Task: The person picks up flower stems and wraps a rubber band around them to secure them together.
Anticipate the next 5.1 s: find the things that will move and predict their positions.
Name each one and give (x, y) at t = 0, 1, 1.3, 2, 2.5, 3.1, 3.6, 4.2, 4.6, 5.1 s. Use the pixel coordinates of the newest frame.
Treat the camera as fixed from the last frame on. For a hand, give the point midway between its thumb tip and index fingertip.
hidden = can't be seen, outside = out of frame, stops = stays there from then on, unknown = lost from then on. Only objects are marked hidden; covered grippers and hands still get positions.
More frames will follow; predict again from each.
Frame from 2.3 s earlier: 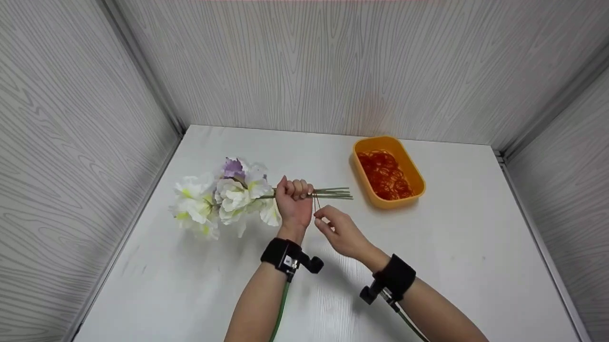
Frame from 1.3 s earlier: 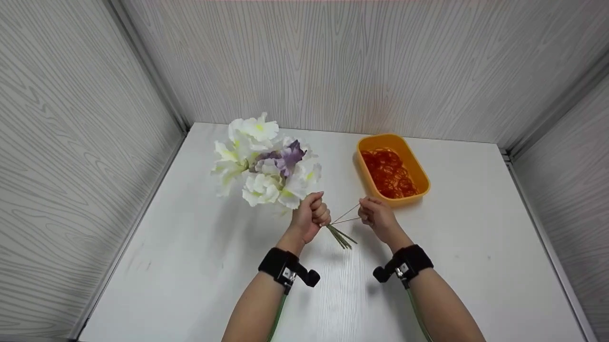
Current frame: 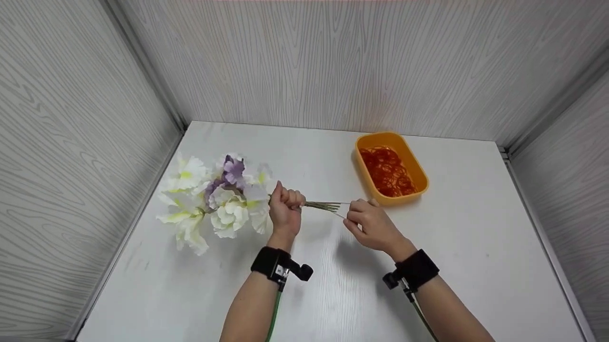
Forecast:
bunch of white and purple artificial flowers: (236, 200) (246, 208) (246, 208) (250, 203) (255, 197) (245, 203) (247, 199) (267, 196) (249, 213) (250, 213)
orange rubber band: (331, 207) (329, 209) (322, 213) (331, 208) (341, 221) (339, 216) (337, 216) (338, 220) (331, 207) (328, 206)
left hand: (278, 188) (289, 188) (293, 193) (290, 186) (294, 198) (286, 198) (291, 200) (310, 205) (293, 194) (285, 189)
right hand: (345, 219) (321, 228) (317, 226) (330, 219) (347, 211) (358, 205) (345, 201) (329, 192) (328, 208) (328, 223)

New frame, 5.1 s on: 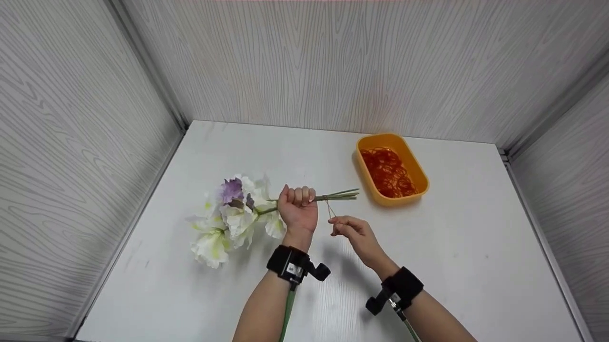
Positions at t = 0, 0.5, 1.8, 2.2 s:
bunch of white and purple artificial flowers: (251, 212) (256, 210) (238, 202) (238, 199)
right hand: (329, 223) (342, 215) (355, 200) (352, 200)

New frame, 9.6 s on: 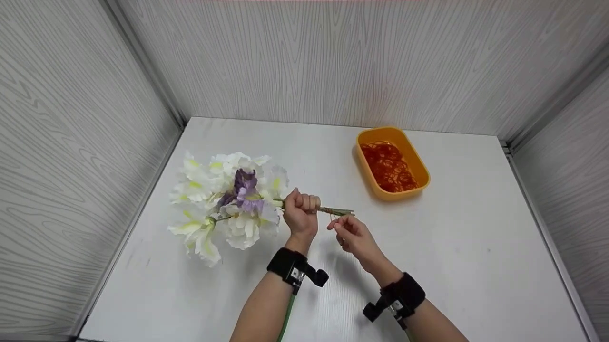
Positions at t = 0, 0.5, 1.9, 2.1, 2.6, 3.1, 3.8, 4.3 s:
bunch of white and purple artificial flowers: (244, 203) (249, 213) (237, 198) (238, 196) (240, 192) (259, 187) (239, 206) (243, 211)
left hand: (293, 194) (287, 194) (284, 194) (285, 194) (288, 193) (308, 199) (285, 194) (283, 199)
right hand: (330, 221) (326, 223) (350, 207) (351, 207) (363, 206) (342, 207) (334, 218) (341, 215)

